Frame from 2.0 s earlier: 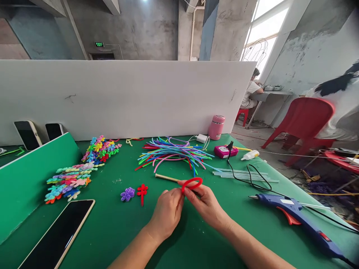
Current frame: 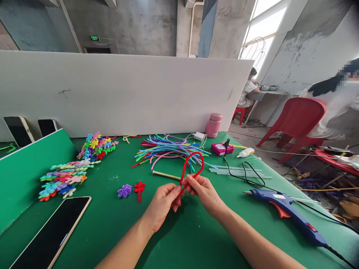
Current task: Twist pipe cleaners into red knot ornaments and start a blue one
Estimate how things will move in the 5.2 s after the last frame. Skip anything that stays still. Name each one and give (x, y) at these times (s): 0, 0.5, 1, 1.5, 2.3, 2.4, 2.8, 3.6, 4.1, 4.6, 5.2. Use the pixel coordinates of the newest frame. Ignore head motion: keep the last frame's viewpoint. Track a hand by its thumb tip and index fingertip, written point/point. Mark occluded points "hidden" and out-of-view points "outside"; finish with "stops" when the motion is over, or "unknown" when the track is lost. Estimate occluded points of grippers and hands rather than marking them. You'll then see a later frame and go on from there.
red pipe cleaner: (192, 155) (189, 151) (188, 153) (178, 152) (176, 152) (176, 151) (176, 151) (181, 155) (182, 154) (186, 159) (194, 185)
left hand: (183, 186)/(183, 197) (184, 187)/(185, 199) (180, 192)/(181, 202) (176, 194)/(177, 203) (177, 194)/(176, 207) (176, 194)/(176, 205) (170, 192)/(171, 201) (173, 192)/(173, 202) (175, 194)/(173, 204) (178, 196)/(174, 209) (184, 209)/(178, 221)
right hand: (187, 174)/(183, 185) (181, 181)/(181, 189) (178, 187)/(178, 195) (176, 186)/(171, 188) (180, 180)/(172, 185) (182, 178)/(174, 182) (188, 174)/(180, 178) (177, 187)/(177, 190) (176, 188)/(176, 190) (185, 178)/(184, 172) (202, 164)/(204, 159)

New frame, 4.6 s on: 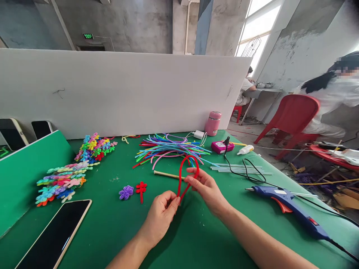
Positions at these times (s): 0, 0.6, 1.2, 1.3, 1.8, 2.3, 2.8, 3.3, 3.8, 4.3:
red pipe cleaner: (188, 158) (197, 184) (204, 193) (204, 195) (202, 198) (204, 211) (183, 225) (178, 221) stops
left hand: (182, 196)/(178, 209) (189, 209)/(183, 221) (201, 231)/(194, 238) (201, 232)/(195, 239) (204, 234)/(196, 241) (181, 197)/(193, 211) (182, 196)/(190, 210) (182, 197)/(184, 210) (181, 196)/(185, 210) (183, 198)/(185, 214)
right hand: (188, 177)/(187, 171) (204, 163)/(206, 158) (205, 166)/(208, 159) (205, 166)/(208, 160) (202, 168)/(205, 162) (198, 172)/(200, 166) (181, 187)/(182, 185) (181, 189)/(181, 186) (182, 190)/(179, 185) (183, 189)/(181, 186)

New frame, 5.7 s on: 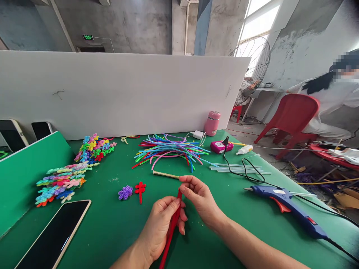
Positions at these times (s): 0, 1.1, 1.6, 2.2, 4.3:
red pipe cleaner: (173, 223) (188, 214) (175, 216) (175, 218) (175, 210)
left hand: (181, 197)/(186, 207) (177, 193)/(187, 202) (181, 196)/(182, 207) (179, 199)/(182, 210) (176, 197)/(181, 212)
right hand: (181, 186)/(181, 181) (188, 181)/(186, 174) (177, 191)/(175, 184) (179, 197)/(172, 186) (179, 200)/(173, 185)

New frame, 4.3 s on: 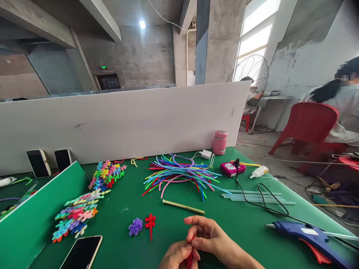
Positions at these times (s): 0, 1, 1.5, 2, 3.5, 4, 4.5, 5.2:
red pipe cleaner: (190, 258) outside outside outside (195, 265) outside outside (183, 248)
left hand: (190, 241)/(196, 259) (186, 248)/(190, 262) (187, 254)/outside (188, 258)/outside unknown
right hand: (193, 245)/(185, 224) (194, 244)/(183, 234) (190, 257)/(182, 254) (190, 262)/(186, 265) outside (198, 259)/outside (183, 240)/(187, 253) (182, 235)/(186, 240)

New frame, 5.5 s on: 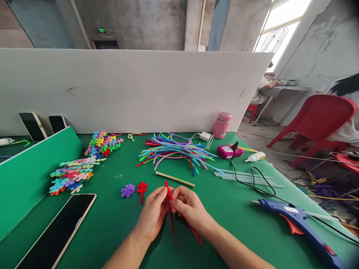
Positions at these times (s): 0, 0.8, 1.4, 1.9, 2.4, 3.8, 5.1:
red pipe cleaner: (170, 205) (175, 213) (176, 212) (169, 210) (175, 217) (169, 213) (172, 204)
left hand: (170, 187)/(174, 189) (178, 197)/(176, 208) (178, 197)/(177, 209) (171, 194)/(175, 192) (178, 197)/(177, 212) (172, 193)/(174, 196) (173, 193)/(170, 206)
right hand: (172, 201)/(175, 201) (175, 192)/(178, 199) (178, 194)/(178, 198) (171, 200)/(174, 212) (176, 194)/(179, 202) (169, 203)/(173, 206) (177, 194)/(180, 187)

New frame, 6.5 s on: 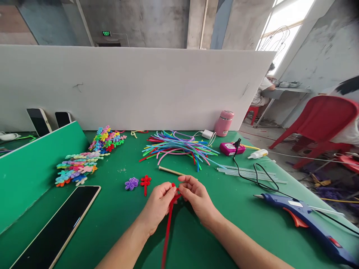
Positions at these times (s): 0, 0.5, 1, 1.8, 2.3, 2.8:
red pipe cleaner: (172, 205) (164, 204) (166, 209) (176, 207) (175, 206) (170, 211)
left hand: (178, 186)/(172, 197) (173, 187)/(170, 190) (174, 192)/(171, 202) (175, 199)/(175, 211) (174, 199)/(172, 215) (176, 192)/(170, 207)
right hand: (179, 185)/(179, 180) (173, 192)/(171, 188) (174, 199)/(172, 203) (182, 197)/(187, 206) (180, 197)/(186, 207) (177, 200)/(178, 207)

